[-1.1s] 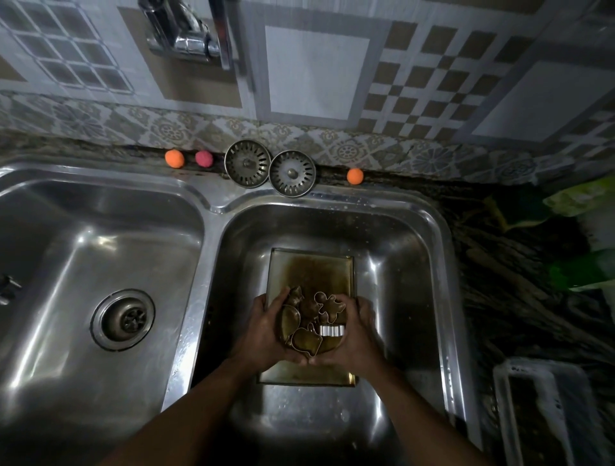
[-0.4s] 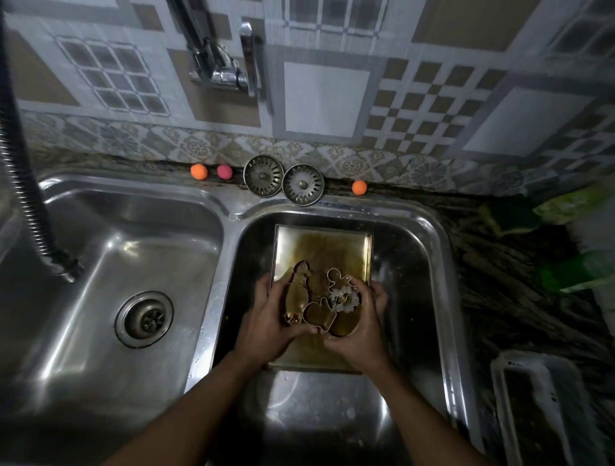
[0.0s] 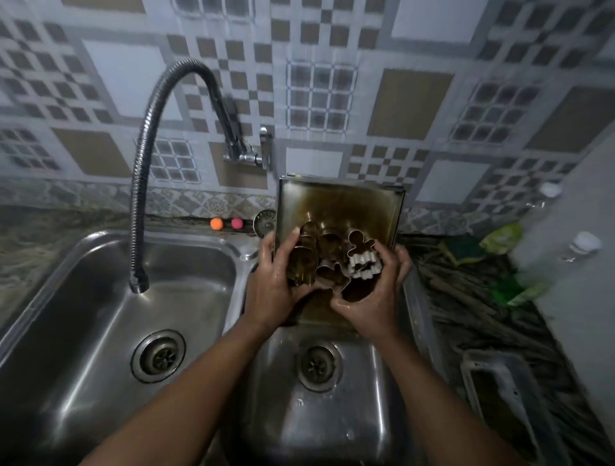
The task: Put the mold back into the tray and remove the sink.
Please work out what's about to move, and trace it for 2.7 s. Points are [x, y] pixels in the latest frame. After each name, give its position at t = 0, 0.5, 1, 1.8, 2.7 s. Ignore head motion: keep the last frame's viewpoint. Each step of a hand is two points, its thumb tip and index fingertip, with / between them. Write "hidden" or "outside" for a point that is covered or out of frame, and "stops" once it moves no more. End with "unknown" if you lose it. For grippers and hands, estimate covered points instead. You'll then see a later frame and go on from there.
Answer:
stained metal baking tray: [334, 252] [333, 227] [336, 234] [327, 247] [326, 243]
bunch of metal cookie cutters: [332, 259] [334, 230] [338, 236] [329, 251] [331, 245]
left hand: [325, 285]/[296, 227] [334, 259]/[290, 190] [344, 271]/[304, 185] [320, 250]/[301, 211] [327, 248]/[305, 195]
right hand: [335, 296]/[372, 245] [328, 263]/[372, 210] [333, 264]/[371, 220] [332, 270]/[359, 238] [318, 272]/[346, 217]

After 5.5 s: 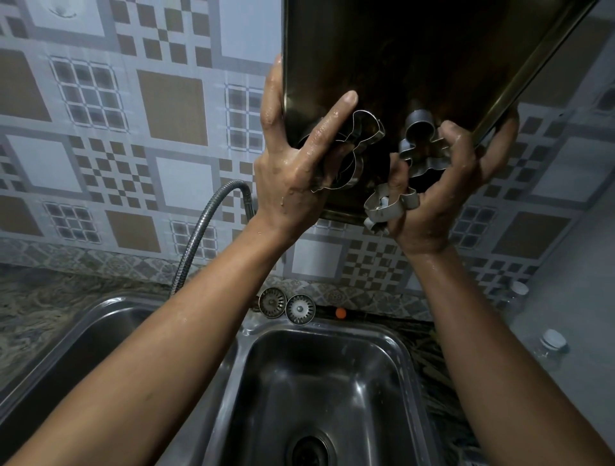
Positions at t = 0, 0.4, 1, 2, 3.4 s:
stained metal baking tray: hidden [341, 248] [308, 445] outside outside
bunch of metal cookie cutters: hidden [352, 268] [318, 442] outside outside

